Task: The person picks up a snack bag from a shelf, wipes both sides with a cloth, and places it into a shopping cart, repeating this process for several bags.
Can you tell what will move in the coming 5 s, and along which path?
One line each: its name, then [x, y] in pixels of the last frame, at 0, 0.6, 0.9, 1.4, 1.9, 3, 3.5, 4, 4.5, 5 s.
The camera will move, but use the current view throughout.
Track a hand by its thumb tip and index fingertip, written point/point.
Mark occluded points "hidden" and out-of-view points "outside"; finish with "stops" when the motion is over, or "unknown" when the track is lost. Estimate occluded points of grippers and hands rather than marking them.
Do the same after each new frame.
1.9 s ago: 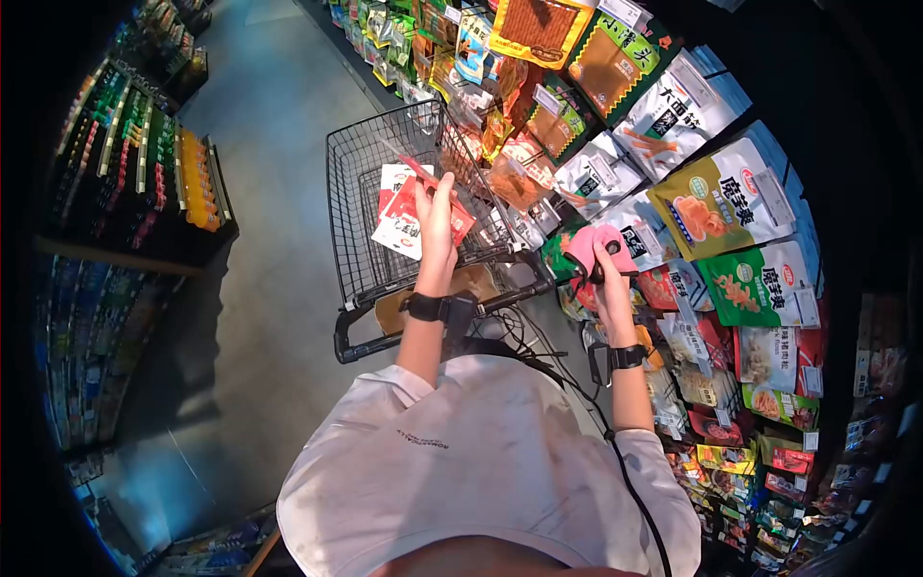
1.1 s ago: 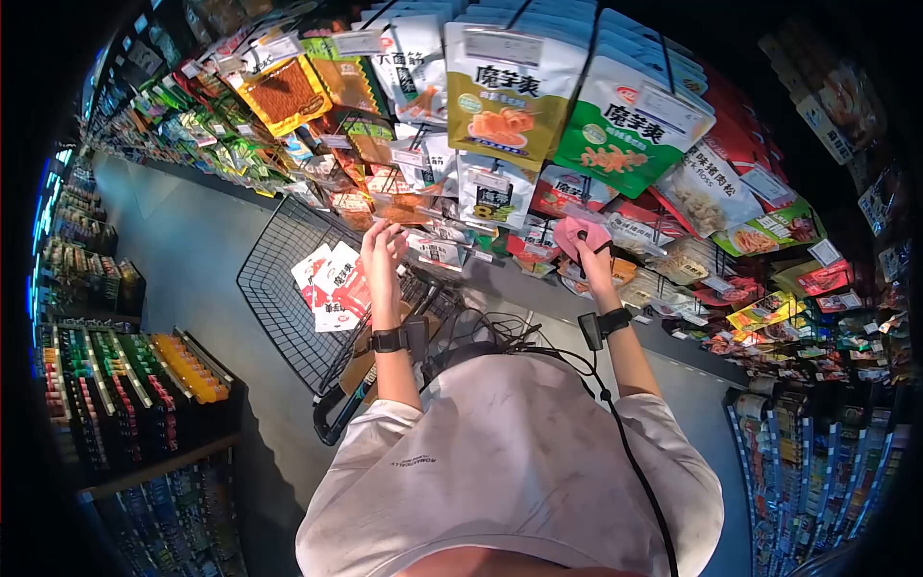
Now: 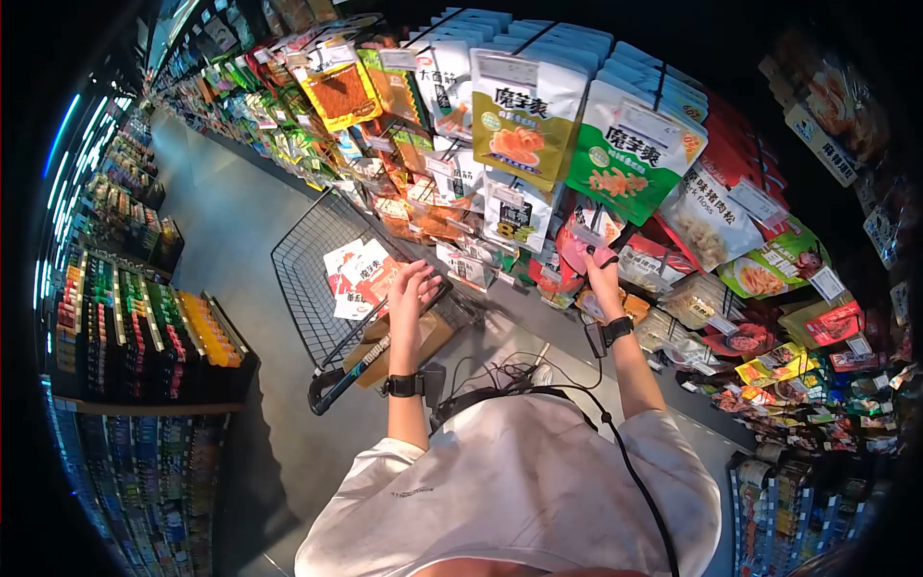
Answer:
pink cloth: [583, 250] [538, 315] [484, 267] [394, 284] [389, 284] [384, 307] [392, 302] [320, 313] [372, 274] [507, 242]
red and white snack bag: [565, 255] [495, 302] [434, 301] [427, 337] [423, 319] [367, 276] [371, 283] [410, 270] [443, 306] [497, 294]
left hand: [419, 272]/[425, 265] [453, 318]/[455, 295] [410, 321]/[412, 293] [399, 341]/[388, 302] [373, 329]/[384, 303] [311, 310]/[314, 294] [294, 315]/[328, 287] [325, 312]/[361, 283] [349, 313]/[399, 303] [435, 304]/[481, 301]
right hand: [584, 252]/[591, 243] [537, 314]/[543, 292] [475, 278]/[483, 255] [382, 291]/[390, 280] [377, 293]/[384, 266] [372, 319]/[378, 317] [383, 335]/[383, 289] [329, 353]/[310, 281] [357, 297]/[366, 262] [497, 257]/[497, 256]

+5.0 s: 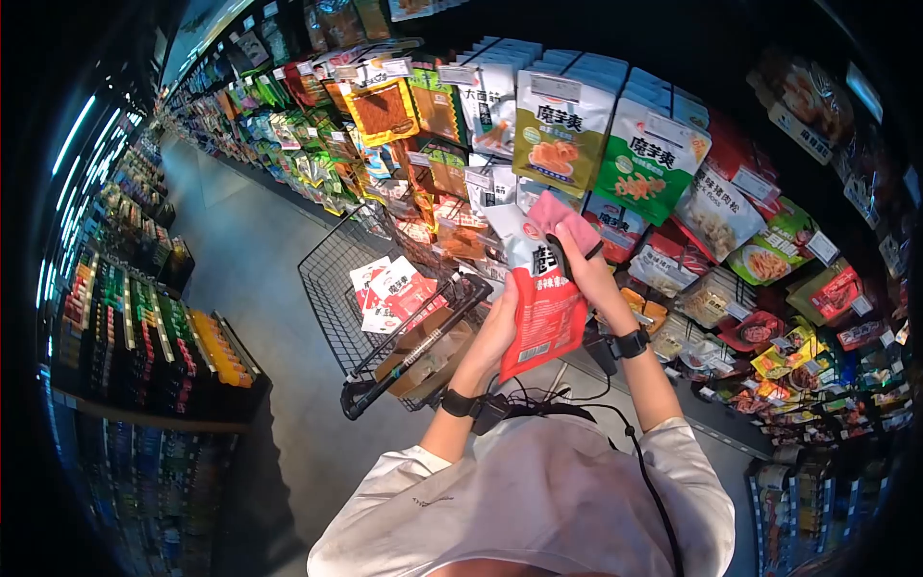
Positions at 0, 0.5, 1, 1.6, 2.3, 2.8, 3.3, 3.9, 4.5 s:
pink cloth: [562, 225] [621, 262] [598, 223] [481, 221] [597, 256] [620, 246] [619, 254] [598, 306] [466, 269]
red and white snack bag: [539, 288] [523, 264] [524, 250] [401, 254] [391, 305] stops
red and white snack bag: hidden hidden hidden hidden hidden [598, 253] [596, 258] [557, 298] [492, 291]
left hand: [506, 275]/[541, 278] [522, 230]/[549, 232] [542, 237]/[543, 240] [382, 241]/[383, 237] [455, 221]/[463, 216] [503, 257]/[503, 251] [501, 264]/[506, 257] [527, 299]/[502, 280] [486, 301]/[474, 264]
right hand: [557, 236]/[553, 239] [608, 278]/[605, 251] [582, 230]/[588, 213] [478, 222]/[483, 212] [588, 252]/[592, 247] [615, 251]/[624, 243] [616, 255]/[618, 249] [594, 306]/[596, 288] [465, 287]/[457, 250]

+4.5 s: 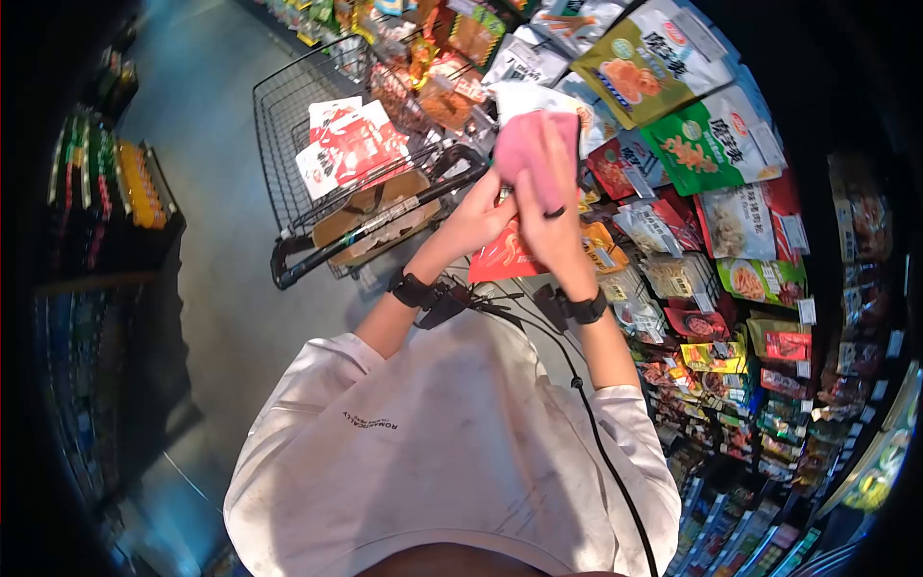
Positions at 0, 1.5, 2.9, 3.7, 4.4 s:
pink cloth: [535, 154] [652, 214] [532, 163] [525, 156] [636, 192]
red and white snack bag: [522, 185] [558, 175] [497, 221] [482, 179] [547, 147]
left hand: [524, 197]/[523, 148] [566, 177]/[580, 173] [479, 202]/[511, 178] [430, 181]/[459, 159] [611, 175]/[589, 153]
right hand: [523, 175]/[532, 127] [638, 222]/[635, 197] [508, 217]/[520, 120] [498, 184]/[501, 138] [624, 202]/[624, 177]

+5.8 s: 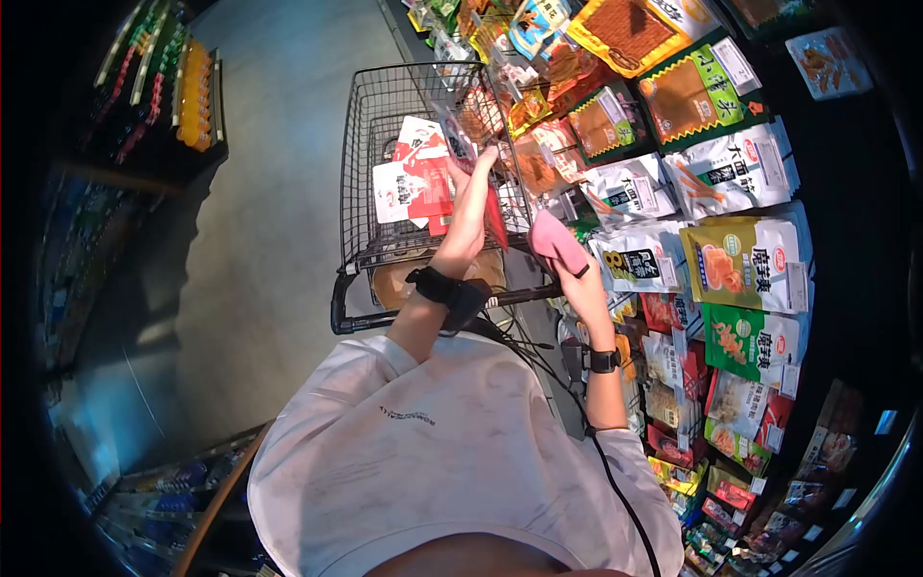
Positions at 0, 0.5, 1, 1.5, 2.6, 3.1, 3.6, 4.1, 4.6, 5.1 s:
pink cloth: [557, 242] [635, 305] [662, 339] [667, 332] [625, 410] [654, 426] [666, 443] [659, 459] [661, 461] [637, 472]
red and white snack bag: [473, 176] [449, 197] stops
red and white snack bag: hidden hidden [646, 317] [647, 317] [582, 398] [599, 450] [618, 441] [640, 400] [646, 418] [636, 433]
left hand: [487, 152]/[455, 152] [549, 194]/[541, 183] [603, 272]/[600, 262] [588, 323]/[587, 309] [576, 417]/[583, 400] [616, 448]/[633, 417] [642, 438]/[648, 422] [645, 414]/[656, 404] [650, 426]/[649, 397] [633, 457]/[658, 441]
right hand: [553, 259]/[555, 239] [638, 313]/[641, 304] [660, 337]/[668, 330] [665, 335]/[669, 331] [624, 418]/[635, 403] [641, 436]/[657, 408] [655, 455]/[677, 431] [634, 465]/[672, 458] [651, 469]/[661, 444] [616, 481]/[666, 454]

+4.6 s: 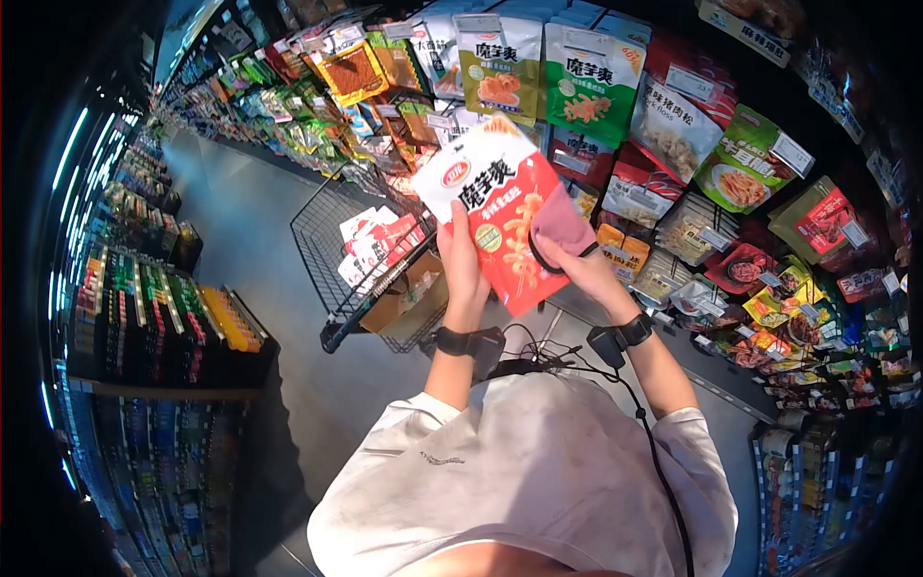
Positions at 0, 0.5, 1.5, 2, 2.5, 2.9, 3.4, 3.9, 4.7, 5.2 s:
pink cloth: [562, 228] [520, 252] [437, 242] [430, 220] [389, 234] [422, 245] [457, 206] [516, 182] [418, 161] [390, 165]
red and white snack bag: [499, 212] [480, 224] [487, 271] [477, 270] [436, 280] [421, 262] [456, 184] [448, 170] [402, 183] [341, 205]
left hand: [455, 202]/[462, 194] [434, 227]/[480, 203] [420, 247]/[448, 220] [402, 257]/[438, 242] [367, 273]/[378, 257] [347, 259]/[358, 247] [428, 198]/[431, 185] [423, 177]/[430, 168] [346, 179]/[354, 171] [308, 191]/[309, 188]
right hand: [543, 240]/[542, 216] [511, 280]/[524, 209] [439, 281]/[416, 215] [433, 238]/[421, 209] [377, 249]/[380, 230] [410, 262]/[414, 250] [470, 229]/[452, 182] [509, 194]/[505, 178] [411, 173]/[411, 168] [383, 166]/[389, 160]

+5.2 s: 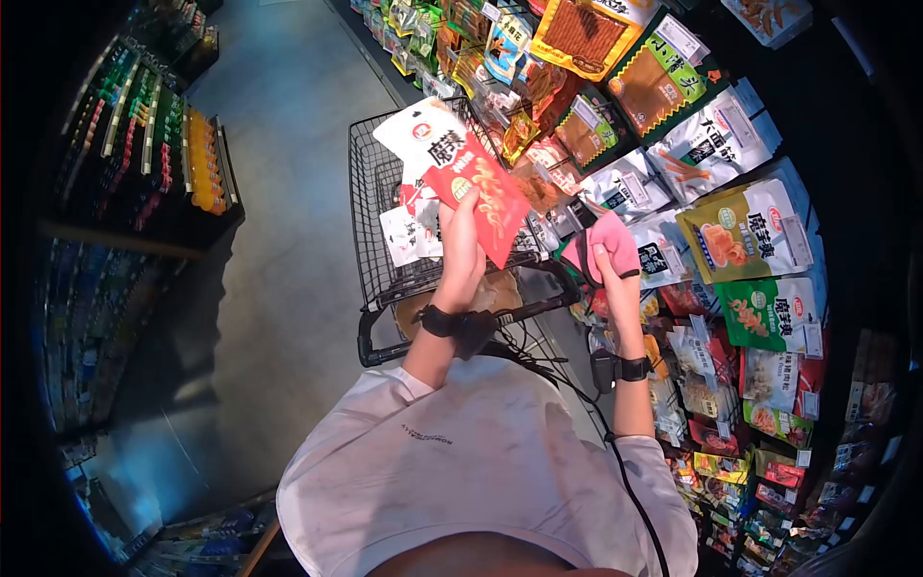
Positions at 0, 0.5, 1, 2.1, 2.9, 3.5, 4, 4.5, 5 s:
pink cloth: [603, 250] [642, 297] [680, 335] [681, 329] [626, 416] [630, 427] [705, 437] [712, 425] [682, 457]
red and white snack bag: [457, 179] [461, 200] [479, 228] stops
red and white snack bag: hidden hidden [666, 314] [665, 324] [632, 384] [627, 389] [658, 425] [662, 420] [653, 378]
left hand: [477, 188]/[469, 171] [487, 189]/[462, 177] [619, 259]/[614, 242] [624, 346]/[622, 329] [629, 414]/[625, 362] [604, 387]/[641, 369] [682, 425]/[680, 388] [672, 425]/[685, 403] [642, 407]/[671, 377]
right hand: [599, 247]/[601, 234] [643, 296]/[649, 283] [681, 332]/[682, 325] [683, 328]/[685, 324] [617, 422]/[623, 403] [606, 448]/[631, 421] [685, 452]/[717, 416] [704, 439]/[720, 404] [671, 468]/[711, 437]

